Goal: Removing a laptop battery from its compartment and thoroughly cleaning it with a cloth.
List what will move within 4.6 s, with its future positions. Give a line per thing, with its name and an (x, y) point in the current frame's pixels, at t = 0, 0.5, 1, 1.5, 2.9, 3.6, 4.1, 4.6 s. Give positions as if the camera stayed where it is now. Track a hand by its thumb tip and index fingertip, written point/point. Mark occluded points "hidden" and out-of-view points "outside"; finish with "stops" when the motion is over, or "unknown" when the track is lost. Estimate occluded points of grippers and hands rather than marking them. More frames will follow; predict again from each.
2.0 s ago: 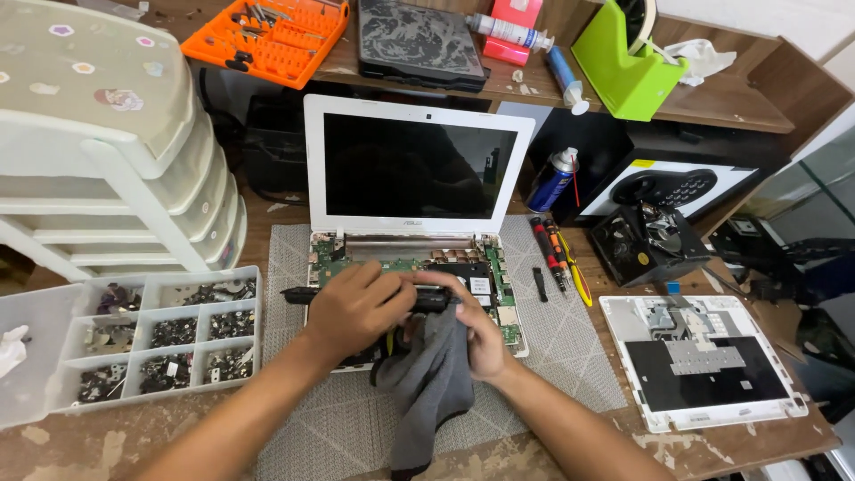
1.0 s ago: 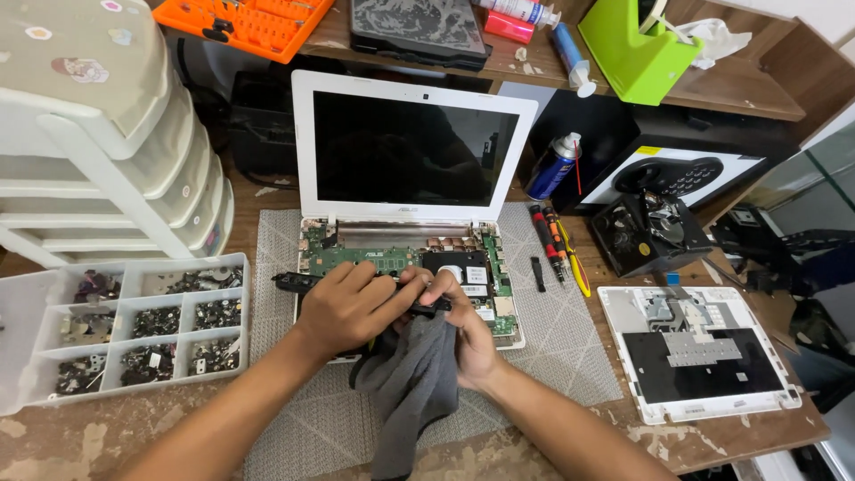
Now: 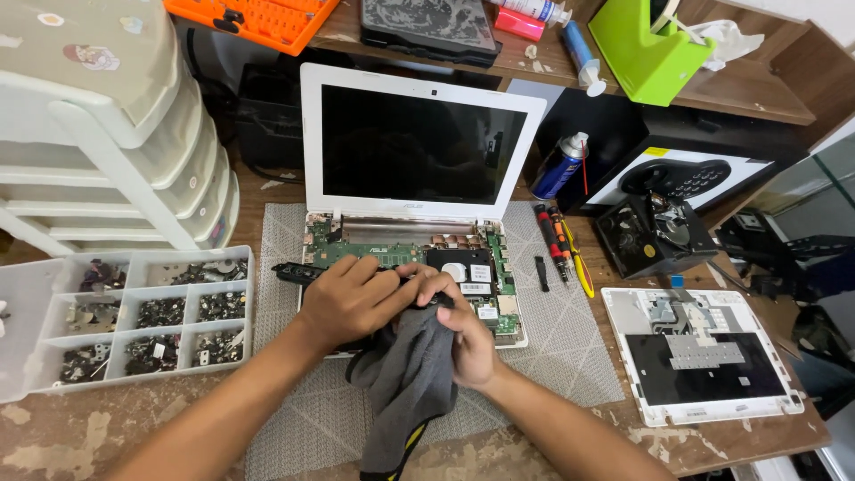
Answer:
long black laptop battery: (361, 286) (365, 290) (366, 284) (375, 254) (342, 342) (336, 343) (340, 340) (346, 334)
gray and yellow cloth: (407, 374) (410, 378) (409, 377) (406, 379) (411, 371) (409, 359) (407, 346) (399, 366)
left hand: (403, 275)/(423, 276) (407, 281)/(415, 283) (410, 276)/(417, 273) (418, 250)/(399, 246) (376, 264)/(401, 275) (372, 271)/(399, 272) (375, 268)/(401, 271) (356, 255)/(376, 260)
right hand: (439, 310)/(423, 302) (450, 305)/(425, 311) (447, 317)/(422, 273) (427, 313)/(425, 292) (378, 310)/(380, 299) (395, 279)/(400, 274) (413, 260)/(420, 255) (381, 292)/(383, 284)

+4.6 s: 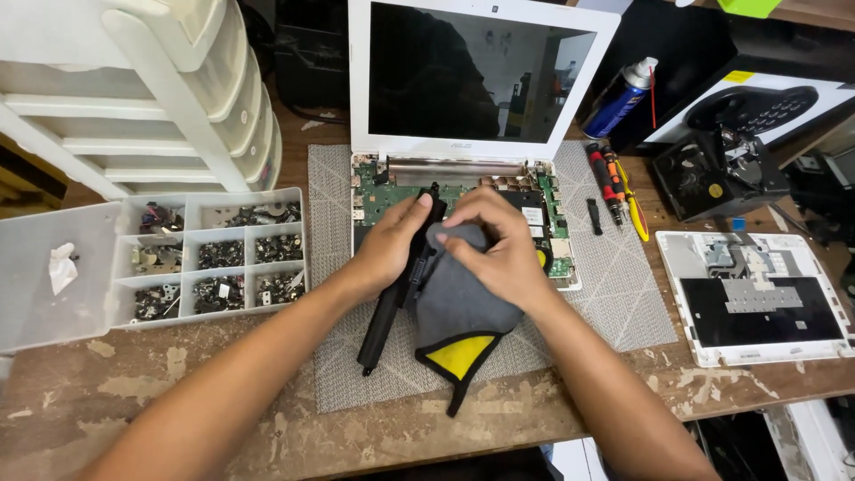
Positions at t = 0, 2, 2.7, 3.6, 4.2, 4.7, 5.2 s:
long black laptop battery: (403, 278) (423, 220) (434, 245) (430, 242) (400, 233) (415, 238) (401, 235)
gray and yellow cloth: (465, 307) (472, 295) (485, 304) (468, 323) (469, 317) (468, 322) (472, 329)
left hand: (415, 196)/(428, 203) (379, 419)/(379, 428) (445, 244)/(446, 246) (446, 243)/(442, 248) (407, 213)/(416, 232) (424, 219)/(440, 247) (402, 204)/(422, 231)
right hand: (443, 234)/(446, 225) (485, 199)/(492, 193) (477, 215)/(478, 181) (432, 249)/(447, 248) (443, 244)/(448, 239) (435, 259)/(443, 254) (426, 290)/(433, 278)

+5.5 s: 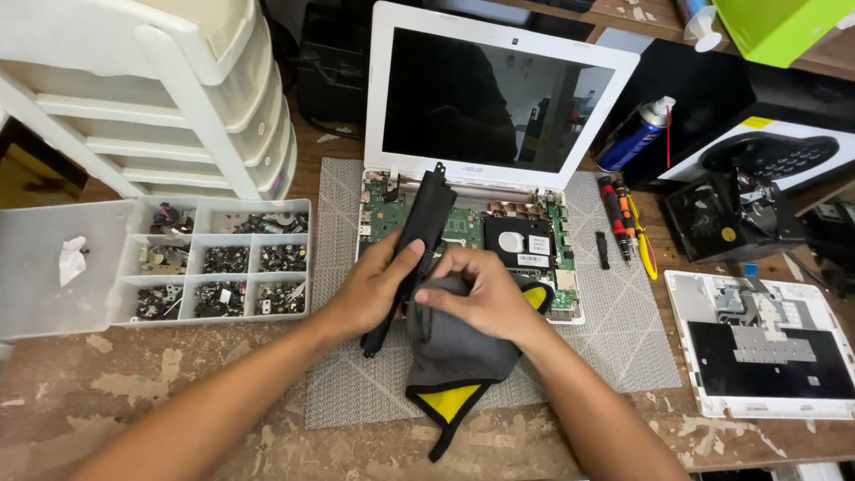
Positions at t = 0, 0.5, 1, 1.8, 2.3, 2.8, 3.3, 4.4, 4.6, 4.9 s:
long black laptop battery: (409, 257) (393, 253) (403, 248) (395, 244) (394, 247) (395, 248) (363, 219) (412, 248) (416, 259) (421, 275)
gray and yellow cloth: (461, 353) (459, 354) (450, 356) (455, 360) (451, 362) (451, 360) (450, 363) (440, 360) (442, 353) (453, 327)
left hand: (424, 241)/(435, 261) (383, 213)/(397, 258) (383, 238)/(397, 225) (384, 247)/(412, 238) (385, 254)/(407, 245) (383, 248)/(407, 232) (341, 203)/(385, 220) (405, 227)/(441, 244) (410, 221)/(450, 234) (424, 238)/(438, 285)
right hand: (418, 298)/(429, 287) (417, 306)/(422, 293) (412, 293)/(422, 285) (415, 298)/(424, 298) (420, 294)/(428, 297) (415, 299)/(427, 297) (401, 312)/(407, 306) (400, 292)/(419, 289) (416, 272)/(439, 274) (458, 244)/(478, 248)

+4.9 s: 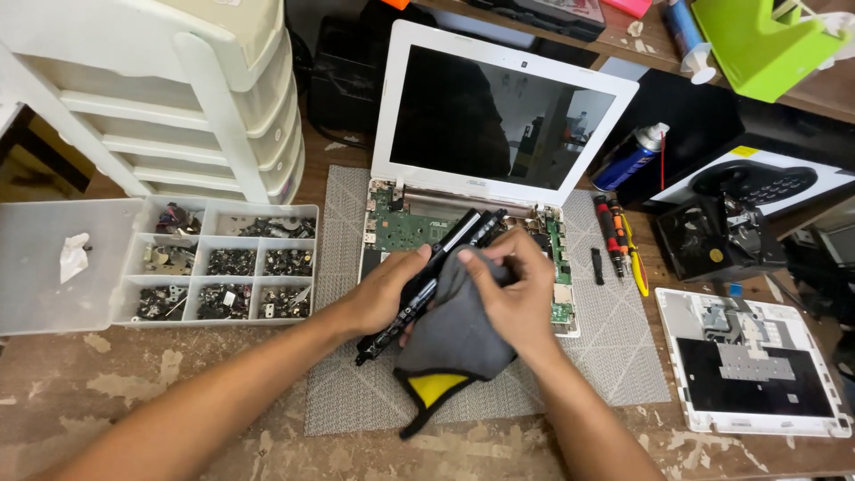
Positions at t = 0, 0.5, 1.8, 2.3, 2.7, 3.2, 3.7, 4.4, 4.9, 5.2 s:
long black laptop battery: (427, 282) (428, 284) (426, 277) (421, 288) (418, 295) (414, 281) (419, 288) (423, 290) (421, 293) (411, 276)
gray and yellow cloth: (457, 334) (493, 297) (473, 303) (470, 301) (471, 311) (491, 306) (467, 315) (492, 290) (468, 298) (493, 290)
left hand: (432, 246)/(442, 292) (425, 246)/(433, 296) (414, 243)/(454, 240) (421, 250)/(458, 251) (434, 250)/(463, 251) (409, 239)/(442, 236) (432, 253)/(461, 240) (421, 262)/(454, 244) (429, 263)/(461, 245) (406, 224)/(440, 214)
right hand: (464, 253)/(483, 257) (546, 215)/(559, 216) (486, 241)/(500, 220) (487, 235)/(497, 227) (473, 237)/(476, 229) (424, 275)/(419, 267) (454, 248)/(450, 242) (537, 211)/(540, 203) (479, 237)/(476, 228) (417, 270)/(410, 264)

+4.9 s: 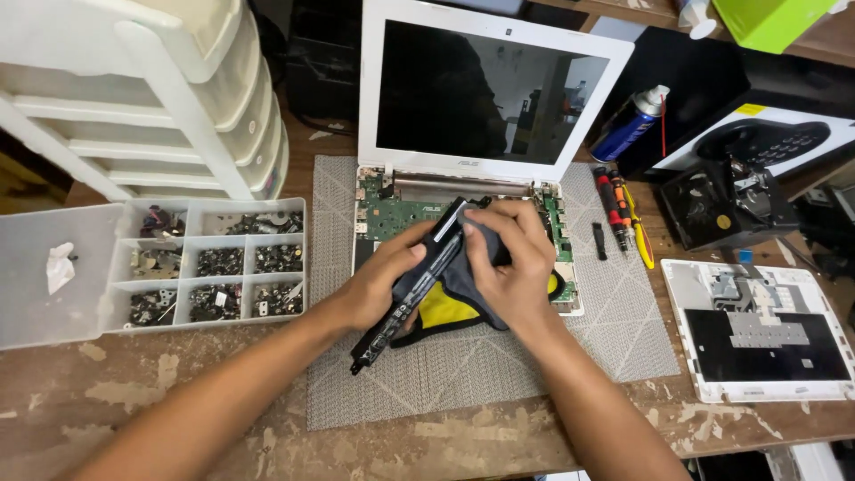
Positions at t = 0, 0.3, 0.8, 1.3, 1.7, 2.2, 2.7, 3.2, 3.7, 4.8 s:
long black laptop battery: (414, 283) (404, 266) (383, 248) (377, 247) (377, 241) (381, 242) (413, 252) (432, 270) (441, 283) (435, 288)
gray and yellow cloth: (462, 286) (488, 276) (460, 276) (457, 278) (463, 267) (444, 274) (460, 267) (461, 304) (486, 289) (471, 292)
left hand: (420, 253)/(453, 231) (395, 213)/(431, 200) (363, 222)/(380, 188) (347, 211)/(368, 190) (350, 215)/(367, 196) (352, 210)/(376, 208) (395, 222)/(429, 238) (417, 249)/(444, 234) (429, 260)/(455, 242) (437, 265)/(462, 245)
right hand: (470, 222)/(466, 213) (408, 261)/(400, 254) (374, 333)/(371, 335) (388, 357)/(387, 363) (415, 321)/(408, 323) (426, 295)/(424, 295) (415, 305)/(408, 308) (477, 232)/(470, 223) (508, 211)/(499, 203) (473, 234)/(468, 228)

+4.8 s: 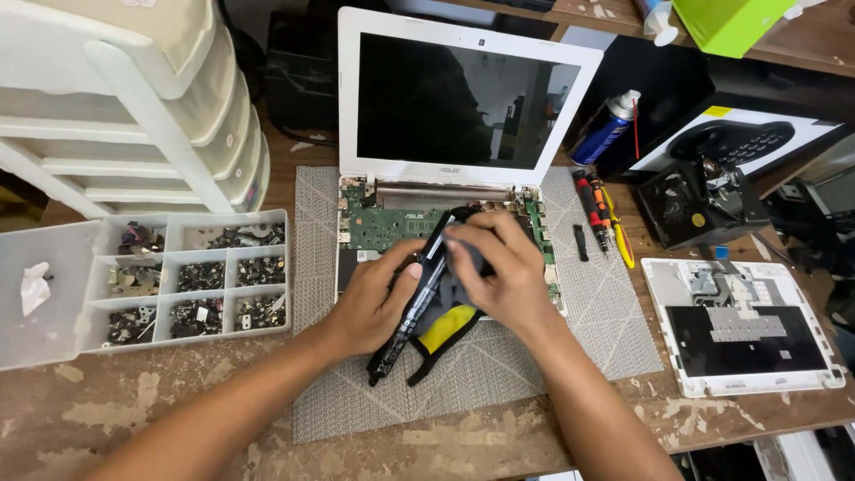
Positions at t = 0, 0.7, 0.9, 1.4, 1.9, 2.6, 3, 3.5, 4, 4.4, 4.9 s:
long black laptop battery: (415, 294) (394, 273) (380, 259) (356, 244) (358, 245) (372, 264) (400, 310) (402, 301) (385, 305) (395, 297) (396, 302)
gray and yellow cloth: (452, 297) (462, 264) (464, 263) (464, 263) (442, 287) (428, 282) (448, 305) (457, 293) (444, 302) (461, 295) (455, 298)
left hand: (417, 271)/(442, 250) (394, 248)/(393, 212) (370, 231)/(378, 207) (322, 222)/(329, 206) (321, 218)/(348, 224) (345, 226)/(378, 238) (410, 274)/(438, 274) (396, 261)/(431, 269) (405, 255)/(425, 295) (400, 249)/(408, 328) (407, 256)/(423, 318)
right hand: (452, 239)/(447, 233) (386, 320)/(384, 322) (388, 337)/(386, 341) (402, 347)/(404, 351) (422, 309)/(408, 279) (391, 317)/(375, 320) (459, 245)/(456, 236) (480, 218)/(479, 205) (447, 236)/(450, 233) (481, 218)/(484, 212) (468, 232)/(468, 225)

